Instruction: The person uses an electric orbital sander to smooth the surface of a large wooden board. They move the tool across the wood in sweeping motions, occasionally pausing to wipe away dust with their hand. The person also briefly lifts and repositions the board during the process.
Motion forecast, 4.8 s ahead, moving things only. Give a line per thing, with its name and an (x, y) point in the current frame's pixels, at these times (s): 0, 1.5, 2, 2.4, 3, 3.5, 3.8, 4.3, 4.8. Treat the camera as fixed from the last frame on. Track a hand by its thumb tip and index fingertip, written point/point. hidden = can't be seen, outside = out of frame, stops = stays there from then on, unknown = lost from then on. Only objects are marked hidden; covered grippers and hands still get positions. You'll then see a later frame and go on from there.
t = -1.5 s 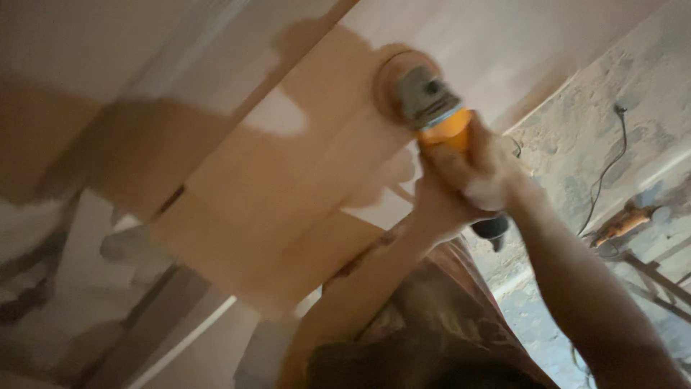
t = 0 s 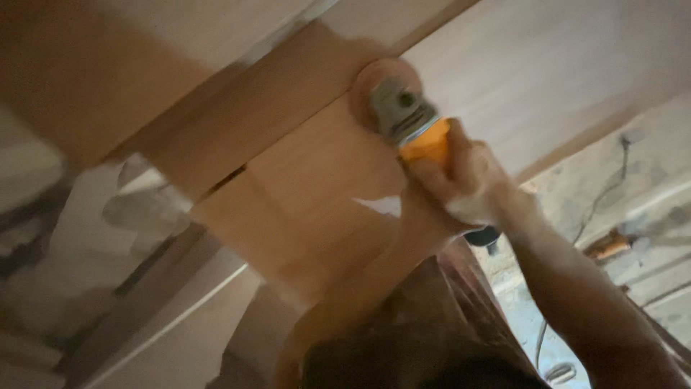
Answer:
orange and black electric sander: (430, 147) (574, 17) outside outside outside stops
rectangular plywood board: (378, 162) (378, 162) (378, 162) (378, 162) (272, 109) (267, 118) (251, 132) (392, 102) (522, 150)
left hand: (455, 191)/(454, 168) (590, 129)/(551, 99) (580, 84)/(531, 50) (391, 141)/(340, 125) (205, 151)/(153, 159) (147, 152)/(117, 161) (115, 169)/(96, 155) outside (516, 133)/(489, 109)
right hand: (422, 165)/(434, 144) (546, 60)/(570, 35) outside (528, 4)/outside (394, 33)/outside (405, 89)/(420, 70) (439, 90)/(454, 80) (489, 205)/(497, 201) (456, 209)/(460, 202)

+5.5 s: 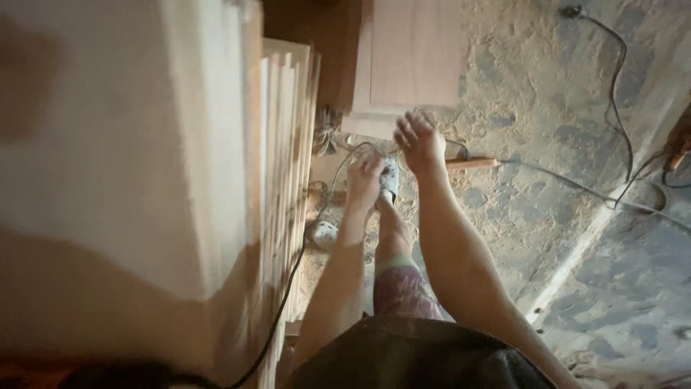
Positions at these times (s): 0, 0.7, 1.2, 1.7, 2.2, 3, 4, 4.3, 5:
orange and black electric sander: (54, 378) (54, 378) (54, 378) (54, 378) (54, 378) (50, 187) outside outside outside
rectangular plywood board: (105, 347) (105, 347) (54, 231) (47, 279) (172, 307) (120, 338) stops
left hand: (381, 157)/(382, 151) (315, 302)/(322, 279) (61, 317)/(49, 331) (60, 338)/(39, 360) (206, 352)/(189, 369) (203, 297)/(168, 313) (238, 271)/(199, 264) (239, 324)/(203, 307) (231, 385)/(208, 357)
right hand: (413, 123)/(412, 119) (370, 182)/(374, 171) (36, 135)/(57, 127) (80, 176)/(87, 178) (285, 188)/(304, 193) (217, 85)/(216, 38) (169, 224)/(148, 193) (191, 307)/(143, 278) (184, 388)/(159, 349)

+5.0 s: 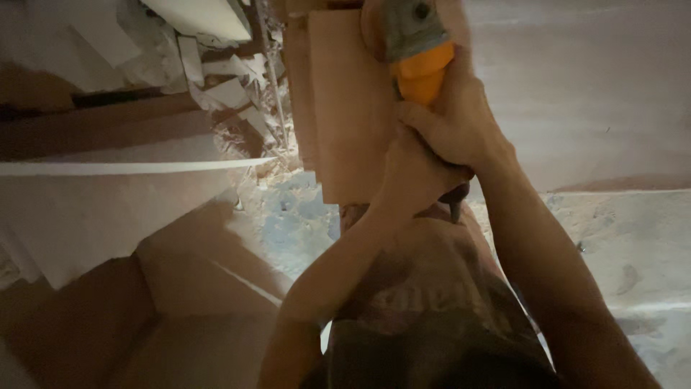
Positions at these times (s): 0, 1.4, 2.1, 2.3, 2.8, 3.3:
orange and black electric sander: (425, 89) outside outside outside (577, 82) outside
left hand: (472, 170)/(438, 115) outside (679, 179)/(651, 111) (624, 174)/(594, 107) (540, 176)/(522, 127) (643, 206)/(604, 132)
right hand: (404, 110)/(443, 49) outside (660, 84)/outside (595, 91)/(639, 66) (500, 109)/(528, 70) (610, 134)/(636, 128)

